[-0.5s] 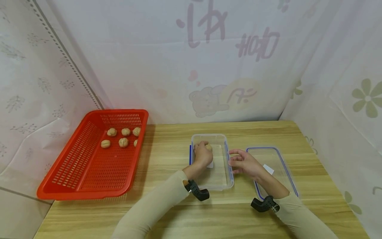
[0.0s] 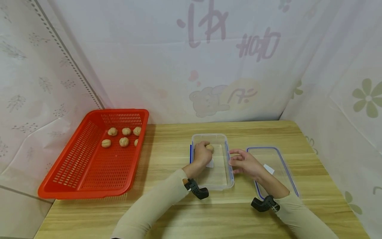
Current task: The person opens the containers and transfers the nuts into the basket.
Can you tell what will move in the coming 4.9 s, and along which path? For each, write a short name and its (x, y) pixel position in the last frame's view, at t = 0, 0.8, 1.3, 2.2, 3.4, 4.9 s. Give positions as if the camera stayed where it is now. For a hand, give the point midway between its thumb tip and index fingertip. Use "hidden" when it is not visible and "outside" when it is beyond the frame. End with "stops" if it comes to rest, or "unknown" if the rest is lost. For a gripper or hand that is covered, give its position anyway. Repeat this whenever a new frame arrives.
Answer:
tan walnut: (209, 148) (215, 149) (217, 147) (197, 139) (146, 134) (132, 152)
left hand: (205, 148) (212, 148) (214, 147) (194, 139) (141, 136) (127, 153)

